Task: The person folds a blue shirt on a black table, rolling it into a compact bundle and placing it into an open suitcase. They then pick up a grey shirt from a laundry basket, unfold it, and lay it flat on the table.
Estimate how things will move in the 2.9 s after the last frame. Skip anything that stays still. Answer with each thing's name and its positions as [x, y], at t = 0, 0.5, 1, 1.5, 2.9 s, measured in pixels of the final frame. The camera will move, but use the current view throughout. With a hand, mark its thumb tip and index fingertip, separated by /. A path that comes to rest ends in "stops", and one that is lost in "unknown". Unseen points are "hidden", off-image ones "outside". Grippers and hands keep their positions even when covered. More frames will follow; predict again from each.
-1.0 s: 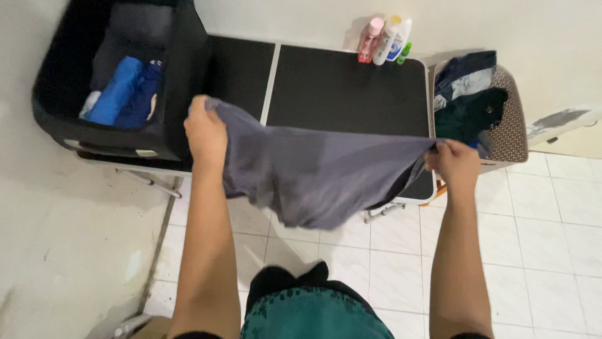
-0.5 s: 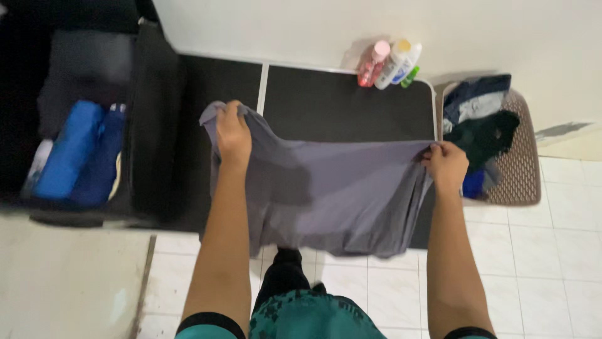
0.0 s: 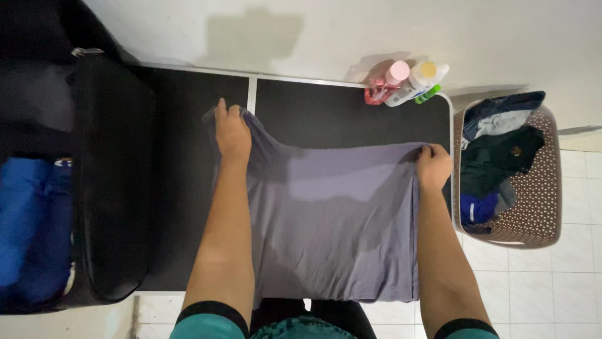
grey t-shirt: [325, 218] [315, 208] [308, 207] [303, 192] [307, 213]
left hand: [242, 115]/[238, 107] [270, 150]/[258, 124] [267, 173]/[256, 149] [260, 215]/[248, 191] [278, 313]/[274, 298]
right hand: [427, 147]/[427, 148] [362, 173]/[374, 152] [340, 180]/[353, 159] [351, 233]/[364, 214] [396, 309]/[397, 302]

